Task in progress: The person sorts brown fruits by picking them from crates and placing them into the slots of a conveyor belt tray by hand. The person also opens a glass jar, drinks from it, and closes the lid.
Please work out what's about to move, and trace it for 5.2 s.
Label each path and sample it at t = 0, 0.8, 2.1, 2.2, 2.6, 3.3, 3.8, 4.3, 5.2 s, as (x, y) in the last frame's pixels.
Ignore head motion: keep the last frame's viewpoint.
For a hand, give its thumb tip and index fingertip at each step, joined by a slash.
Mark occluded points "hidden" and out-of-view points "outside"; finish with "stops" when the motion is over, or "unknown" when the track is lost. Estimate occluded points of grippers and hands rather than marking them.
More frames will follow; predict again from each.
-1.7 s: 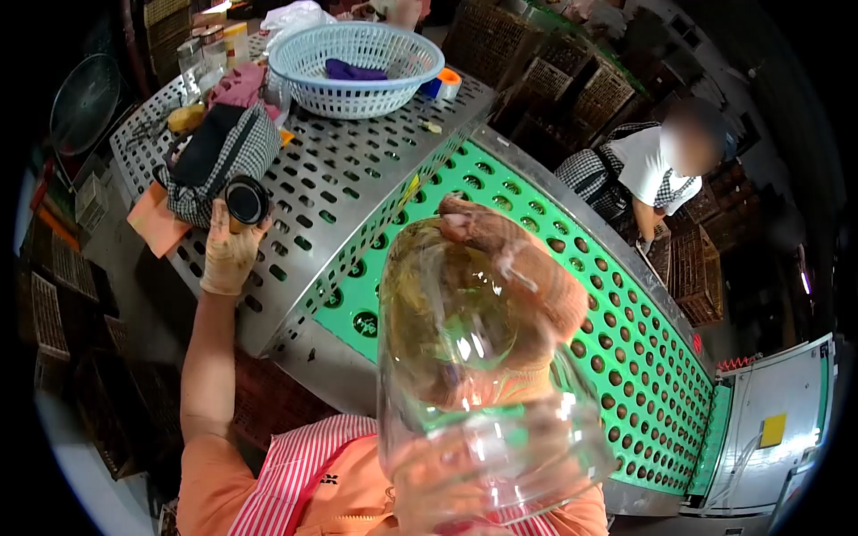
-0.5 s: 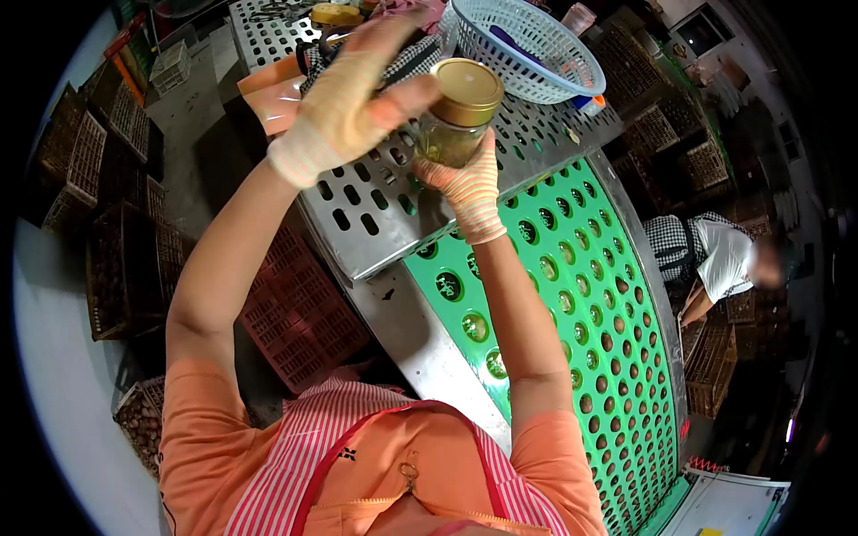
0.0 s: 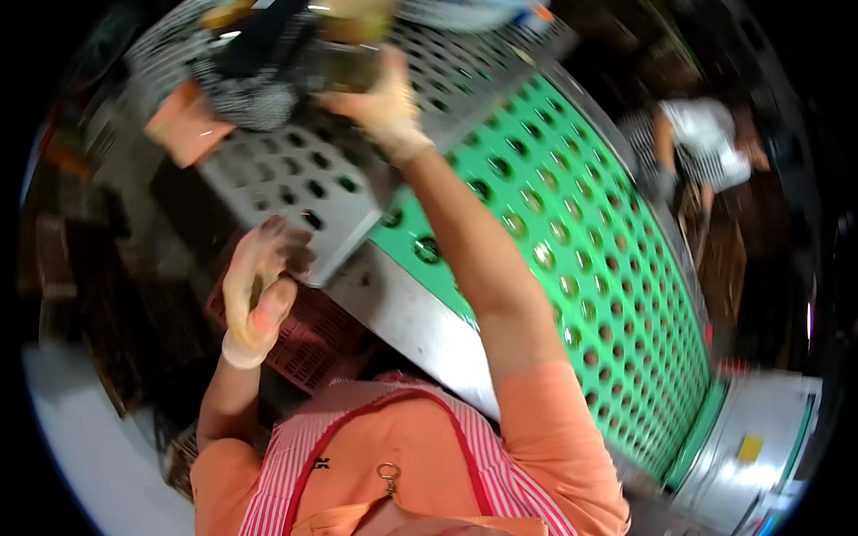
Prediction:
handful of brown fruits: hidden hidden (482, 495) (485, 491) (491, 494) (539, 527) (600, 355) (617, 285) hidden
handful of brown fruits: hidden hidden hidden hidden hidden (508, 492) (562, 320) (590, 257) hidden
left hand: (281, 289)/(274, 214) (529, 492)/(542, 482) (484, 485)/(490, 478) (483, 483)/(489, 478) (487, 478)/(490, 473) (502, 494)/(508, 489) (553, 341)/(565, 321) (591, 271)/(595, 259) (532, 356)/(551, 355)
right hand: (321, 102)/(371, 45) (500, 508)/(505, 507) (474, 491)/(483, 488) (474, 489)/(484, 485) (502, 487)/(504, 485) (543, 535)/(550, 530) (608, 357)/(606, 345) (605, 302)/(602, 290) (570, 416)/(585, 411)

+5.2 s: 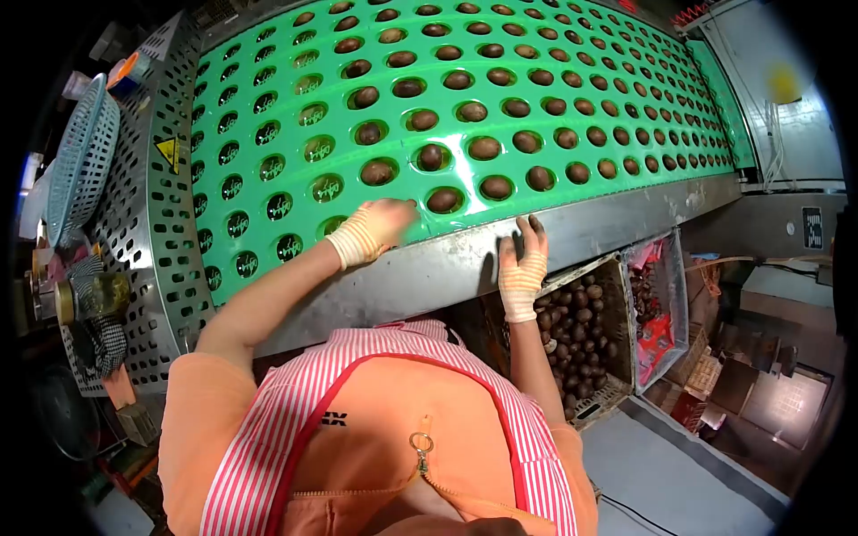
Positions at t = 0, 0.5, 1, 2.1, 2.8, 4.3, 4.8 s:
handful of brown fruits: hidden hidden hidden (550, 383) (542, 356) (237, 149) (251, 104)
handful of brown fruits: hidden hidden hidden (548, 350) (542, 347) (233, 199) (225, 178)
left hand: (396, 232)/(415, 209) (430, 181)/(426, 182) (547, 358)/(575, 331) (535, 366)/(554, 334) (532, 368)/(552, 340) (241, 211)/(232, 191) (226, 184)/(226, 169)
right hand: (507, 240)/(521, 218) (562, 334)/(575, 323) (534, 389)/(560, 370) (561, 364)/(558, 356) (552, 343)/(542, 338) (233, 170)/(231, 144) (252, 113)/(244, 97)

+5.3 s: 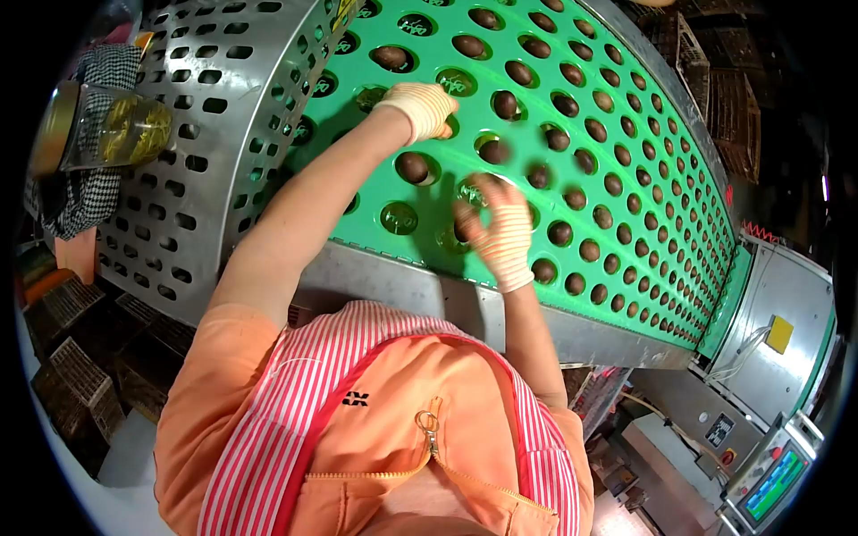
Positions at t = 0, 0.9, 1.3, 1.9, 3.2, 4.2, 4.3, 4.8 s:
handful of brown fruits: hidden hidden hidden hidden (507, 363) (601, 215) (594, 212) (578, 236)
brown fruit: hidden hidden hidden hidden (501, 397) (583, 392) (612, 354) (612, 282)
left hand: (437, 122)/(441, 103) (443, 202)/(464, 186) (425, 217)/(439, 190) (497, 133)/(517, 115) (494, 376)/(497, 371) (604, 240)/(604, 212) (596, 221)/(605, 202) (570, 249)/(586, 245)
right hand: (470, 206)/(478, 174) (470, 277)/(482, 253) (522, 362)/(534, 353) (515, 419)/(520, 416) (490, 402)/(506, 391) (577, 392)/(584, 383) (604, 351)/(619, 343) (602, 284)/(616, 261)

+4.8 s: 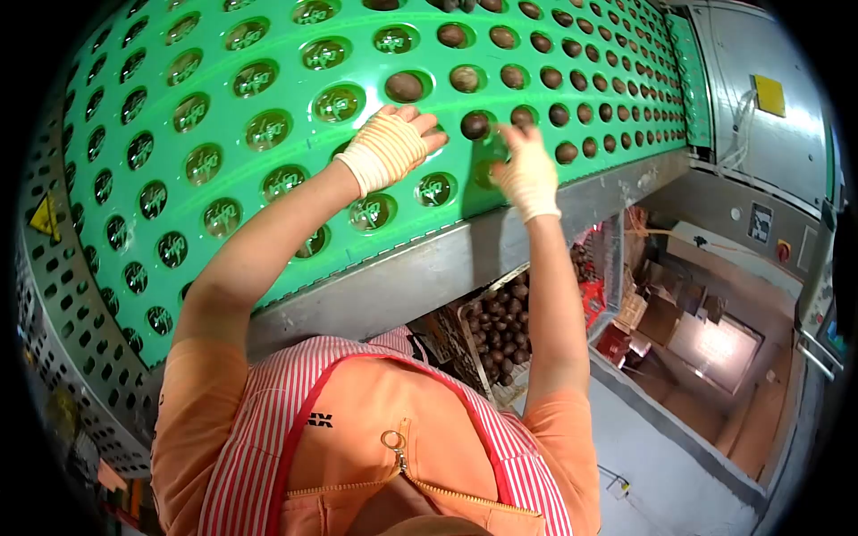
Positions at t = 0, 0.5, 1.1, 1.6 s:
handful of brown fruits: (418, 130) (453, 116) hidden hidden
brown fruit: (512, 150) (538, 164) hidden hidden
left hand: (420, 153)/(438, 133) (446, 141)/(471, 123) (545, 286)/(561, 260) (508, 311)/(533, 280)
right hand: (500, 160)/(499, 121) (539, 164)/(562, 162) (534, 345)/(550, 346) (552, 324)/(538, 320)

